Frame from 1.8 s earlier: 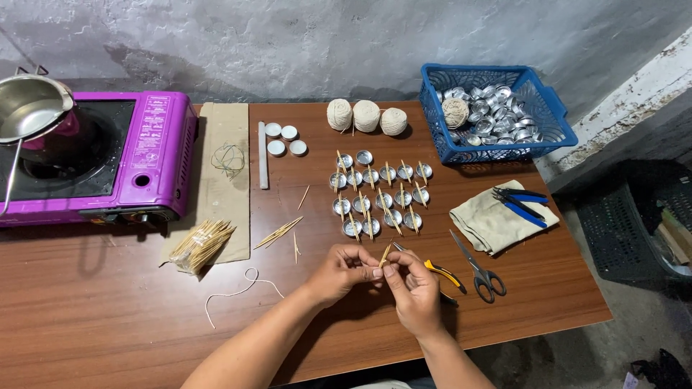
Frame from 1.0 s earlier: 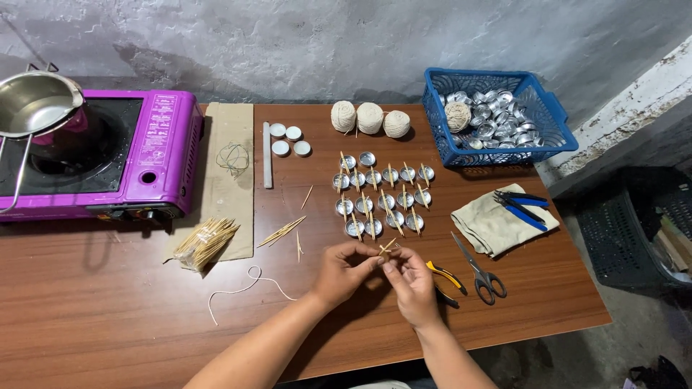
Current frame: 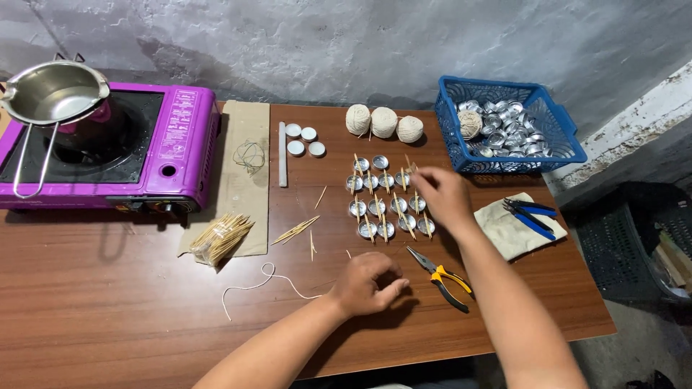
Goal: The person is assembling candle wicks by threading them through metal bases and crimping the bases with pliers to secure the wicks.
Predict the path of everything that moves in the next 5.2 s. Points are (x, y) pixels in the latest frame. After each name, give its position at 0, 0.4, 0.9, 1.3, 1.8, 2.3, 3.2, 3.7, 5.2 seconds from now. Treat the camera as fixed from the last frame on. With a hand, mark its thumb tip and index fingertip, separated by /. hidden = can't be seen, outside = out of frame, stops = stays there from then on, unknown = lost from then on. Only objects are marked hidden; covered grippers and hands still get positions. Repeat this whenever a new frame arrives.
toothpick pair with short wick: (410, 165) (380, 156) (379, 160) stops
left hand: (405, 282)/(399, 277) (406, 287)/(396, 283) (405, 286)/(396, 283) (394, 269)/(389, 270) (363, 273)/(357, 255) (358, 297)/(361, 294) (290, 253)/(288, 250) (291, 227)/(285, 232) (327, 249)/(328, 247)
right hand: (413, 178)/(412, 178) (387, 158)/(389, 162) (383, 162)/(388, 165) (400, 211)/(402, 209) (391, 300)/(389, 290) (384, 308)/(383, 287) (418, 301)/(414, 301) (413, 304)/(409, 304) (409, 298)/(406, 298)

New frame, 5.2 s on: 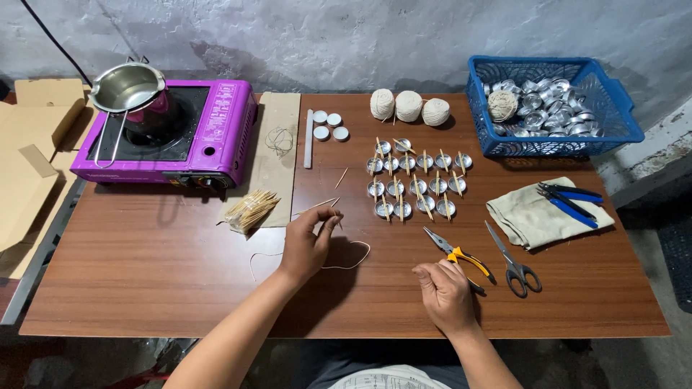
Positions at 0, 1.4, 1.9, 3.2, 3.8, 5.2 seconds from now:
pair of wooden toothpicks: (337, 219) (340, 256) (342, 261) (359, 266) (365, 274) (353, 263)
length of white wick string: (279, 254) (279, 254) (279, 254) (306, 250) stops
left hand: (337, 219)/(338, 217) (341, 260)/(342, 254) (343, 261)/(343, 256) (365, 271)/(360, 253) (371, 282)/(369, 269) (360, 269)/(357, 262)
right hand: (416, 271)/(415, 272) (401, 272)/(405, 264) (398, 274)/(400, 266) (372, 265)/(371, 261) (371, 267)/(370, 262) (460, 265)/(450, 271)

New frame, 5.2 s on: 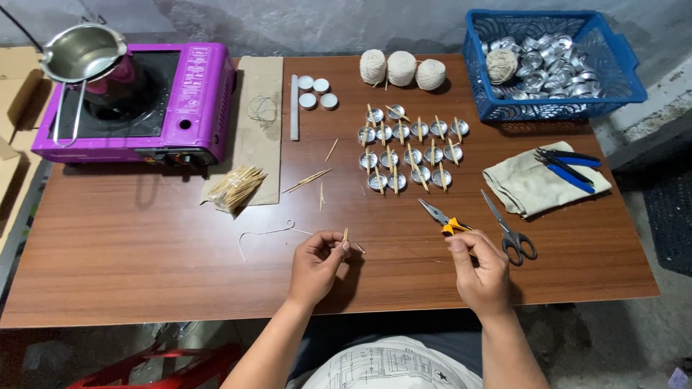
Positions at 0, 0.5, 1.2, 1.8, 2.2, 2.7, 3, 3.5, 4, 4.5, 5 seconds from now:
pair of wooden toothpicks: (345, 238) (349, 240) (351, 245) (358, 248) (361, 248) (357, 246) (356, 243) (352, 244) (346, 243) (345, 243) (359, 252)
left hand: (353, 244)/(350, 237) (350, 247)/(332, 215) (352, 251)/(343, 228) (361, 256)/(358, 245) (362, 257)/(362, 246) (361, 252)/(358, 240) (357, 251)/(357, 229) (355, 247)/(356, 245) (347, 245)/(349, 242) (345, 245)/(347, 238) (358, 260)/(348, 251)
right hand: (456, 236)/(446, 243) (418, 254)/(417, 245) (361, 246)/(354, 240) (369, 238)/(361, 236) (370, 239)/(362, 235) (367, 241)/(360, 238) (364, 246)/(359, 247) (361, 252)/(358, 257) (357, 258)/(360, 263) (353, 270)/(356, 272) (363, 253)/(359, 255)

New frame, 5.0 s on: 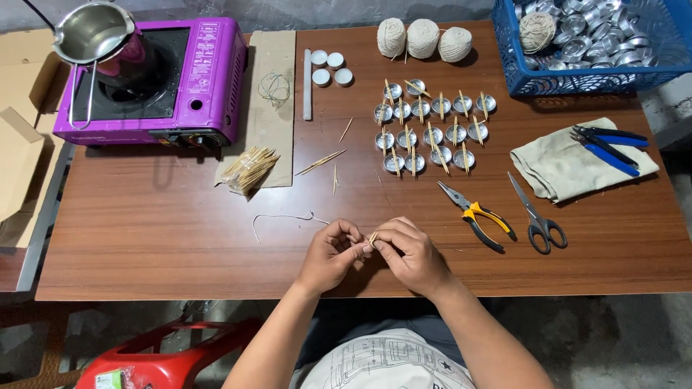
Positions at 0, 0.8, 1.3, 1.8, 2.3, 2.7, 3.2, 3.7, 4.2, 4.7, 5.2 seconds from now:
pair of wooden toothpicks: (372, 239) (362, 235) (354, 233) (357, 233) (374, 243) (378, 241) (377, 237) (377, 236) (373, 240) (374, 230) (375, 232)
left hand: (370, 247)/(361, 238) (363, 240)/(351, 238) (358, 237)/(345, 239) (358, 237)/(349, 234) (372, 249)/(364, 242) (376, 246)/(379, 241) (372, 244)/(377, 244) (372, 242)/(375, 242) (372, 243)/(375, 239) (370, 239)/(372, 238) (368, 238)/(371, 238)
right hand: (376, 241)/(371, 243) (388, 237)/(386, 240) (391, 238)/(390, 239) (388, 233)/(386, 218) (376, 241)/(369, 238) (382, 234)/(377, 234) (377, 238)/(372, 231) (378, 238)/(371, 225) (378, 238)/(370, 227) (377, 238)/(368, 241) (373, 242)/(366, 245)

